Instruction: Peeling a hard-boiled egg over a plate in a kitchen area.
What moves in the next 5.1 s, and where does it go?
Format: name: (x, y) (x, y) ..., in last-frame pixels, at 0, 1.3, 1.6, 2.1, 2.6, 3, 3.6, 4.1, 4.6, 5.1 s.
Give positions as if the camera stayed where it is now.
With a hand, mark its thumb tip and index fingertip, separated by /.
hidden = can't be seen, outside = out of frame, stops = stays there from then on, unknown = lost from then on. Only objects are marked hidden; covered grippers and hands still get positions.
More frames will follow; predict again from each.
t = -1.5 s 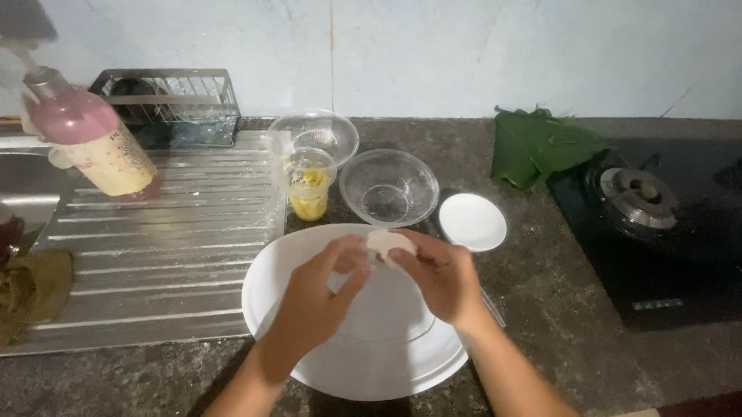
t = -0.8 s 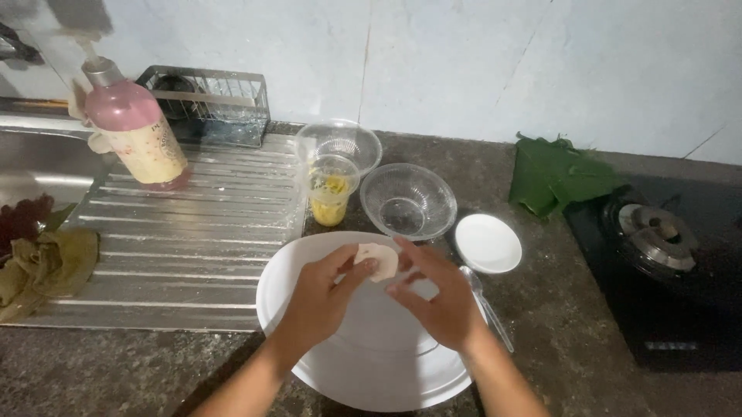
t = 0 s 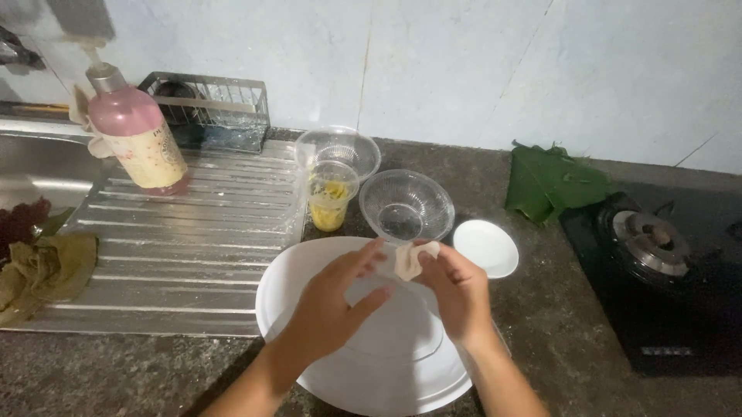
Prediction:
small white peeled egg: (413, 261) (381, 309) (377, 311) (377, 311) (377, 311) (377, 311) (377, 311) (377, 311) (377, 311) hidden
small clear plastic film: (387, 257) hidden (385, 273) (379, 292) (387, 302) (389, 300) (395, 282) (393, 284) stops
left hand: (389, 290)/(383, 241) (332, 239)/(340, 273) (360, 264)/(367, 259) (340, 290)/(350, 302) (360, 298)/(361, 310) (365, 294)/(364, 309) (381, 278)/(383, 288) (386, 283)/(397, 299) (391, 290)/(397, 301) (386, 291)/(394, 305)
right hand: (422, 258)/(406, 250) (379, 317)/(372, 298) (399, 287)/(388, 279) (424, 298)/(408, 303) (417, 307)/(409, 303) (426, 302)/(406, 305) (402, 283)/(399, 283) (394, 287)/(394, 301) (395, 290)/(390, 299) (388, 295)/(385, 301)

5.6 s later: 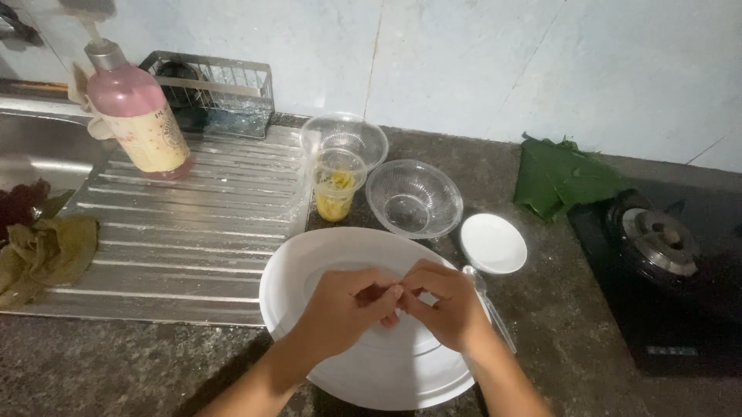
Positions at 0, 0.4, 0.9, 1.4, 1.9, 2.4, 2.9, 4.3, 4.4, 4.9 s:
left hand: (398, 291)/(400, 304) (394, 293)/(399, 303) (394, 292)/(401, 300) (397, 289)/(400, 299) (399, 290)/(398, 303) (396, 289)/(398, 301) (393, 293)/(388, 304) (394, 278)/(390, 291) (398, 282)/(393, 300) (401, 286)/(392, 307)
right hand: (395, 293)/(394, 298) (399, 291)/(395, 296) (399, 293)/(396, 299) (398, 290)/(395, 298) (400, 288)/(396, 300) (401, 286)/(394, 301) (394, 293)/(396, 305) (409, 284)/(400, 264) (400, 291)/(393, 270) (408, 297)/(396, 277)

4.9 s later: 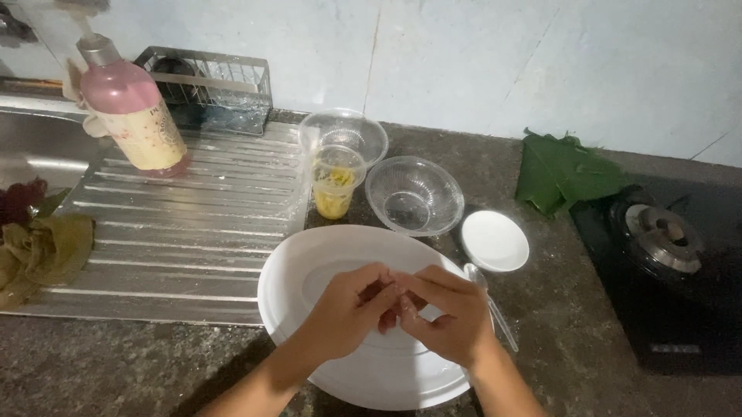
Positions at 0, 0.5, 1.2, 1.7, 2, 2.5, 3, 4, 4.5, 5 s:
left hand: (400, 286)/(390, 308) (397, 289)/(391, 309) (395, 286)/(393, 305) (394, 291)/(390, 305) (394, 296)/(396, 301) (396, 297)/(398, 301) (396, 300)/(388, 300) (394, 295)/(393, 300) (403, 304)/(379, 320) (393, 310)/(390, 316)
right hand: (407, 297)/(394, 277) (409, 295)/(395, 277) (404, 296)/(394, 277) (406, 301)/(397, 291) (407, 303)/(397, 292) (407, 303)/(397, 296) (405, 304)/(395, 296) (414, 300)/(400, 291) (402, 304)/(399, 301) (396, 314)/(391, 305)

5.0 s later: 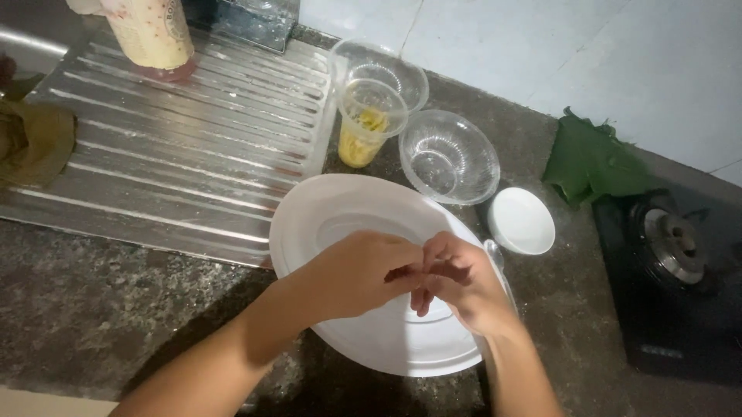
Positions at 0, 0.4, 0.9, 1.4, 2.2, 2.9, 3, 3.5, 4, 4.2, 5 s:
small clear plastic film: (425, 276) (423, 275) (418, 279) (417, 280) (442, 273) (449, 271) (448, 270) hidden hidden hidden (435, 256)
left hand: (423, 276)/(416, 282) (415, 276)/(410, 282) (404, 281)/(387, 293) (418, 277)/(392, 291) (446, 265)/(434, 278) (441, 269)/(436, 275) (438, 272)/(434, 272) (393, 226)/(403, 259) (413, 243)/(392, 249) (412, 242)/(399, 246) (429, 251)/(427, 263)
right hand: (421, 280)/(417, 270) (414, 288)/(414, 276) (415, 299)/(417, 292) (414, 293)/(416, 286) (436, 277)/(437, 266) (445, 274)/(455, 267) (444, 272)/(454, 268) (486, 262)/(465, 270) (464, 257)/(441, 263) (450, 254)/(440, 249) (432, 261)/(444, 249)

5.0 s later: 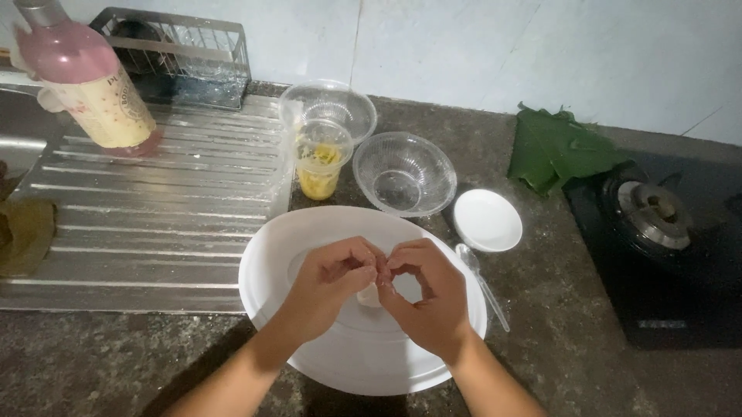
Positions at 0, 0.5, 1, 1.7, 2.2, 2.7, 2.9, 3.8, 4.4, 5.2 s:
right hand: (382, 280)/(387, 268) (381, 281)/(386, 272) (377, 279)/(390, 284) (381, 280)/(389, 280) (380, 284)/(385, 278) (380, 285)/(388, 282) (380, 284)/(392, 284) (382, 284)/(391, 278) (384, 284)/(392, 274) (384, 278)/(390, 270)

